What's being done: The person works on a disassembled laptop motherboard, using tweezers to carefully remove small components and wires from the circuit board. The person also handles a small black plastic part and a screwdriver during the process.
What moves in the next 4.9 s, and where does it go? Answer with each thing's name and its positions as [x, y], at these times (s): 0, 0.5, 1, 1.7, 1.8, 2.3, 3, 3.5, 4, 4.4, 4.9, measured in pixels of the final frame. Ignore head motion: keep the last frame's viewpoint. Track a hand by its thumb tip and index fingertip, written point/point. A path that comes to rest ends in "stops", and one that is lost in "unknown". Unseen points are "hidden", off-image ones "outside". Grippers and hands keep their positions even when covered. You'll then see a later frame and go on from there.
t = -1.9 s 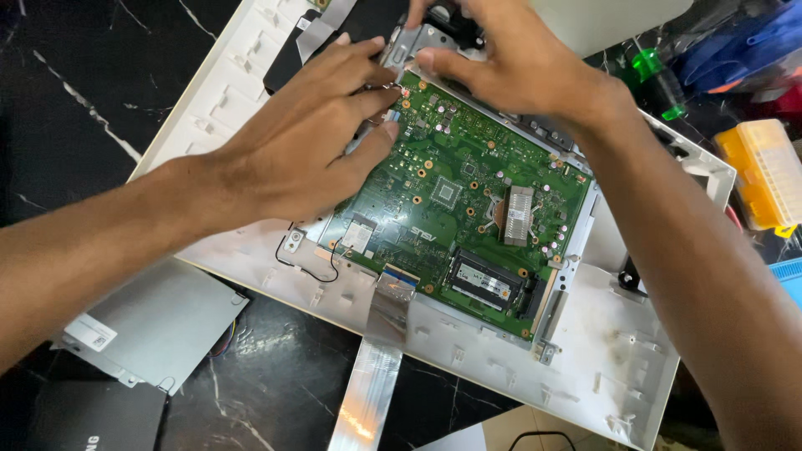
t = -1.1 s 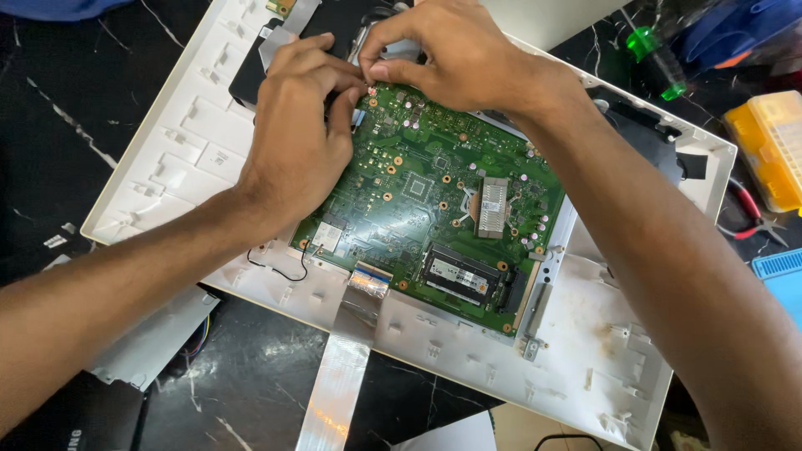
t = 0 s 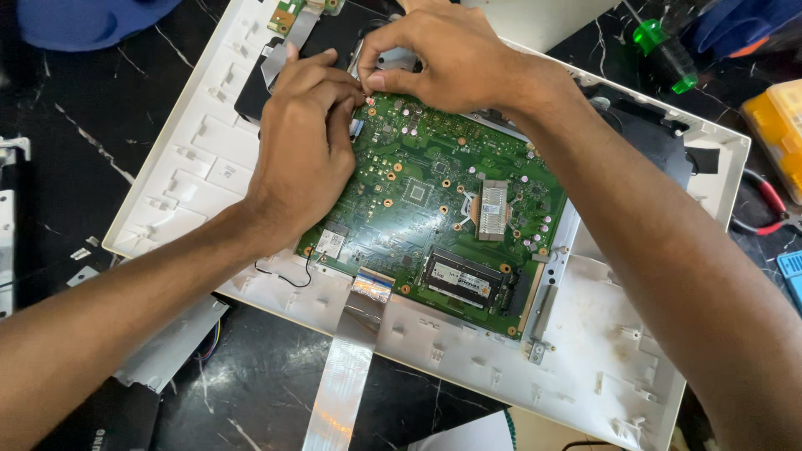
left hand: [339, 102]/[363, 102] [333, 103]/[362, 100] [344, 94]/[356, 93] [359, 99]/[359, 92] [357, 99]/[355, 94] [355, 104]/[353, 94] [358, 107]/[352, 96] [362, 104]/[360, 76] [365, 96]/[353, 103] [348, 117]/[363, 113] [350, 109]/[369, 99]
right hand: [368, 84]/[371, 81] [371, 85]/[364, 77] [380, 97]/[371, 86] [375, 100]/[377, 80] [377, 100]/[380, 82] [374, 101]/[371, 74] [367, 95]/[367, 78] [368, 68]/[369, 66] [373, 67]/[366, 57] [378, 82]/[370, 80] [376, 85]/[368, 90]

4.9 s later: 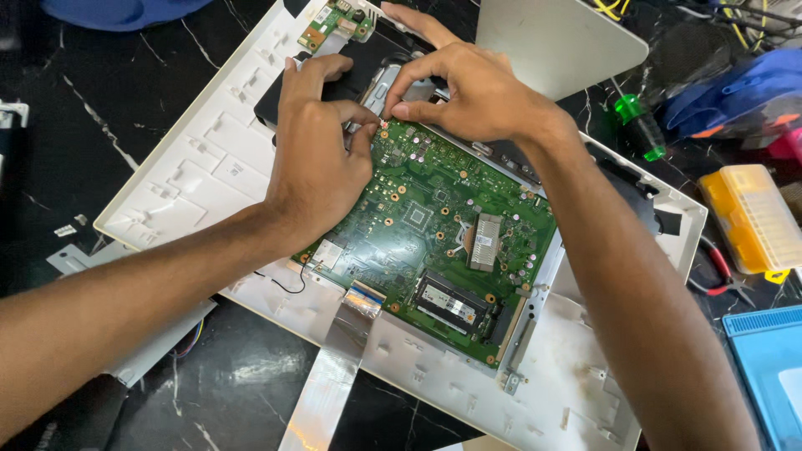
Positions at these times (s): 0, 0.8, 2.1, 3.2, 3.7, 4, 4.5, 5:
white computer housing with green motherboard: [414, 213] [414, 213] [415, 211] [433, 236] [475, 250] [468, 265] [467, 257] [461, 264]
left hand: [365, 129]/[384, 123] [355, 121]/[372, 123] [281, 115]/[253, 69] [218, 154]/[186, 176] [289, 317]/[188, 244] [307, 413]/[194, 313] [321, 324]/[230, 256] [366, 214]/[367, 189]
right hand: [393, 112]/[385, 115] [385, 107]/[371, 106] [449, 216]/[423, 162] [648, 384]/[692, 333] [727, 333]/[730, 269] [702, 302]/[726, 255] [647, 305]/[667, 269] [490, 299]/[485, 276]

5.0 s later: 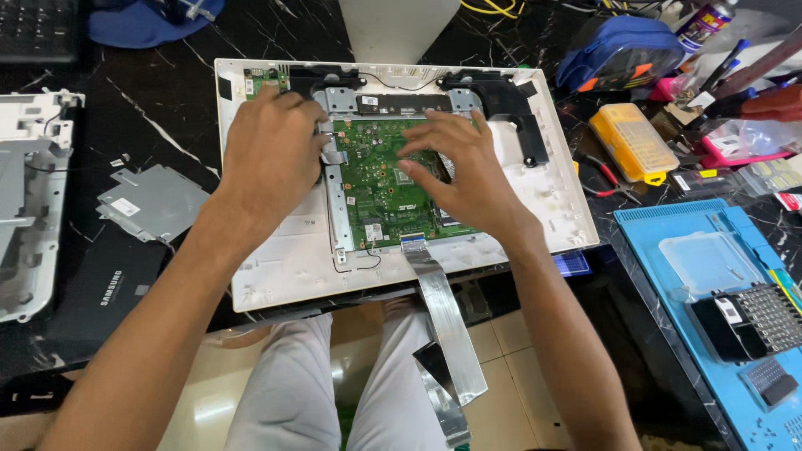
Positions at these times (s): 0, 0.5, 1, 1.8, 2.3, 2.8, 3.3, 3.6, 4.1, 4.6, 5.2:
left hand: [321, 140]/[320, 122] [480, 156]/[426, 191] [622, 239]/[608, 224] outside/[771, 417] [714, 390]/[700, 346] [649, 219]/[628, 219] [238, 198]/[241, 198] [171, 230]/[171, 205] [301, 158]/[297, 151] [341, 128]/[355, 98] [351, 137]/[363, 105]
right hand: [402, 167]/[399, 158] [483, 182]/[482, 175] [618, 266]/[635, 253] [749, 435]/[777, 427] [710, 384]/[725, 367] [703, 286]/[717, 276] [321, 307]/[317, 261] [270, 324]/[269, 273] [381, 214]/[384, 208] [369, 139]/[365, 128] [373, 137]/[373, 128]

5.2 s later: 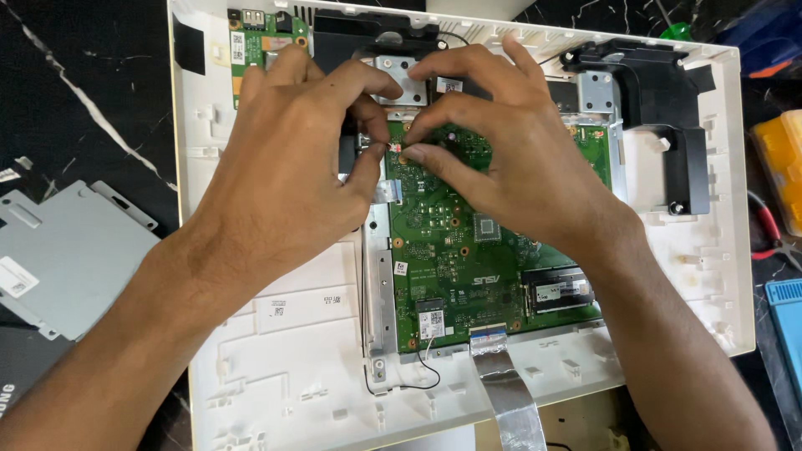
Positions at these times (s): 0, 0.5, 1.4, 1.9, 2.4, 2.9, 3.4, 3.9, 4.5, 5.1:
left hand: [371, 154]/[399, 97] [368, 144]/[397, 98] [364, 147]/[396, 111] [361, 146]/[395, 120] [386, 153]/[388, 148] [390, 144]/[382, 151] [392, 142]/[368, 154] [385, 143]/[381, 149] [372, 129]/[385, 141] [592, 193]/[590, 137]
right hand: [410, 156]/[412, 140] [407, 154]/[409, 143] [398, 157]/[399, 156] [399, 150]/[396, 149] [406, 122]/[410, 113] [406, 122]/[410, 115] [409, 127]/[410, 119] [409, 129]/[408, 118] [413, 122]/[413, 112] [679, 207]/[673, 162]

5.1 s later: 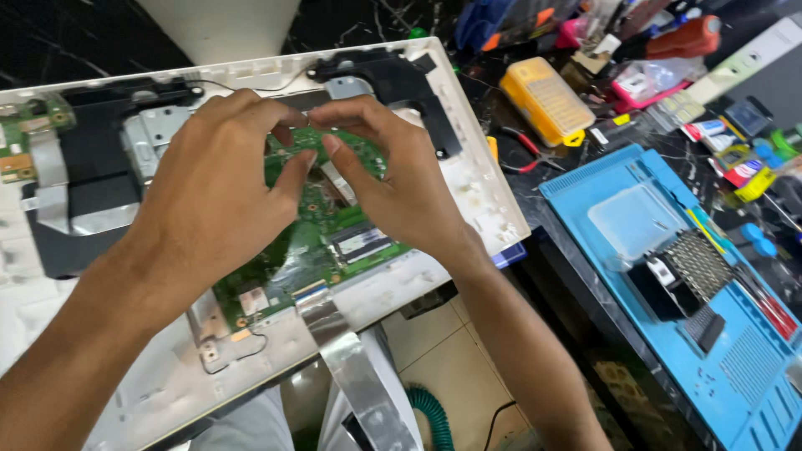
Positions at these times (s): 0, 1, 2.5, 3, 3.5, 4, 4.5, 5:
metal tweezers: hidden hidden [263, 103] [215, 131] [208, 125] [206, 131] stops
left hand: [308, 155]/[298, 120] [555, 162]/[560, 122] [236, 164]/[232, 171] [151, 182]/[163, 172] [145, 182]/[156, 168] [142, 183]/[157, 167] [137, 186]/[159, 170] [140, 184]/[149, 178]
right hand: [326, 141]/[313, 116] [579, 72]/[592, 88] [231, 128]/[226, 115] [194, 150]/[194, 143] [186, 143]/[183, 134] [181, 147]/[183, 140] [171, 161]/[180, 149] [175, 158]/[183, 152]

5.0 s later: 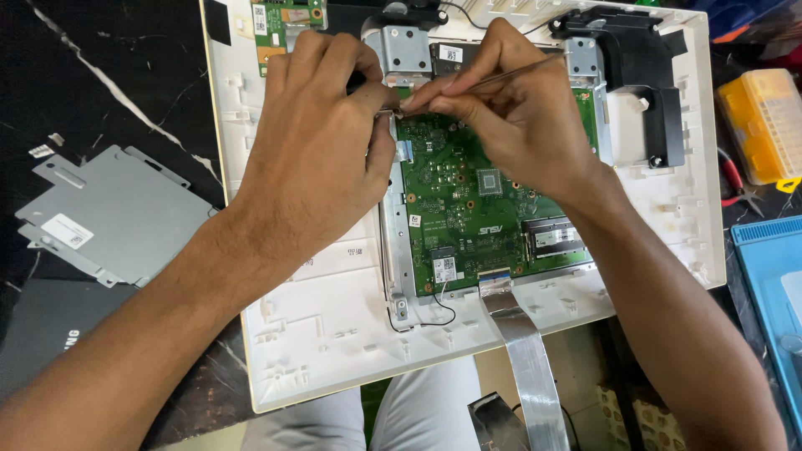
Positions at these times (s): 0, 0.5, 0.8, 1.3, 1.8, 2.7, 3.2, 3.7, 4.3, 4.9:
metal tweezers: [482, 86] [516, 62] [507, 77] [507, 83] [537, 61] [512, 66] [503, 72] [492, 79] [501, 78] [498, 84]
left hand: [376, 117]/[383, 111] [376, 120]/[391, 103] [381, 114]/[397, 104] [386, 119]/[401, 102] [393, 106]/[394, 94] [390, 98]/[396, 104] [413, 114]/[405, 111] [383, 110]/[402, 111] [399, 110]/[394, 114] [396, 121]/[396, 119]
right hand: [433, 100]/[451, 97] [451, 88]/[474, 75] [448, 100]/[470, 86] [446, 98]/[473, 85] [476, 75]/[505, 63] [468, 74]/[481, 65] [463, 80]/[480, 69] [458, 84]/[469, 82] [454, 89]/[467, 87] [453, 93]/[465, 95]

